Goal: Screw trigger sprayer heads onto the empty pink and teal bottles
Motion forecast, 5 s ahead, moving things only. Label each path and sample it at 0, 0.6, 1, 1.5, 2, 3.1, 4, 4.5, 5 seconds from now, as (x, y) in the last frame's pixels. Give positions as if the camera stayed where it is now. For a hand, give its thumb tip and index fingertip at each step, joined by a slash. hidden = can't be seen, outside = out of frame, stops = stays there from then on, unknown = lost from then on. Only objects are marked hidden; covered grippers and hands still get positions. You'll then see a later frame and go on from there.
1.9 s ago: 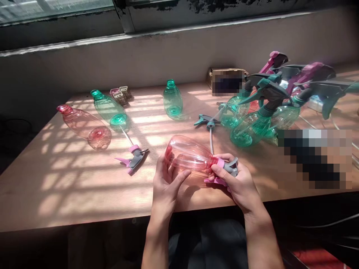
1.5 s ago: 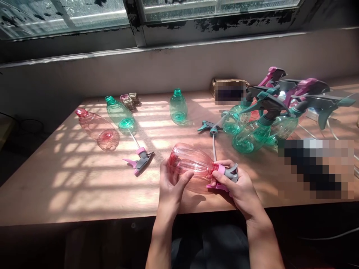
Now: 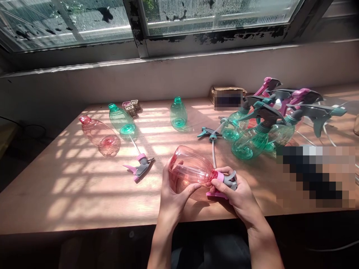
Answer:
pink transparent bottle: (191, 167) (191, 166) (189, 168) (194, 166) (190, 175) (182, 224) (201, 213) (205, 182) (265, 172)
pink and gray trigger sprayer: (225, 182) (225, 184) (224, 186) (229, 188) (227, 194) (238, 223) (263, 222) (245, 145) (305, 146)
left hand: (199, 182)/(176, 157) (196, 179)/(170, 154) (190, 176)/(175, 162) (195, 178)/(177, 157) (194, 182)/(174, 165) outside/(166, 195) (173, 220)/(184, 200) (177, 184)/(185, 171) (234, 195)/(227, 173)
right hand: (211, 180)/(214, 174) (211, 179)/(215, 175) (208, 181)/(213, 178) (223, 169)/(217, 175) (219, 174)/(217, 183) (224, 200)/(217, 222) (247, 202)/(240, 206) (231, 184)/(248, 147) (265, 162)/(322, 149)

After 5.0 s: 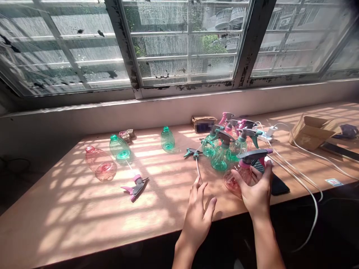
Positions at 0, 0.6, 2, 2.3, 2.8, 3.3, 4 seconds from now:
pink transparent bottle: (237, 180) hidden (239, 168) stops
pink and gray trigger sprayer: (255, 157) hidden (254, 148) stops
pink transparent bottle: (101, 164) (101, 164) (101, 164) (101, 164) (119, 168) (162, 182) (168, 177)
pink and gray trigger sprayer: (138, 188) (138, 188) (191, 186) (191, 183) (178, 193) (186, 190) (233, 175)
left hand: (214, 199)/(209, 183) (160, 187)/(153, 178) (123, 176)/(116, 167) (114, 156)/(80, 149) (126, 170)/(113, 159) (171, 188)/(153, 180) (172, 190)/(164, 173)

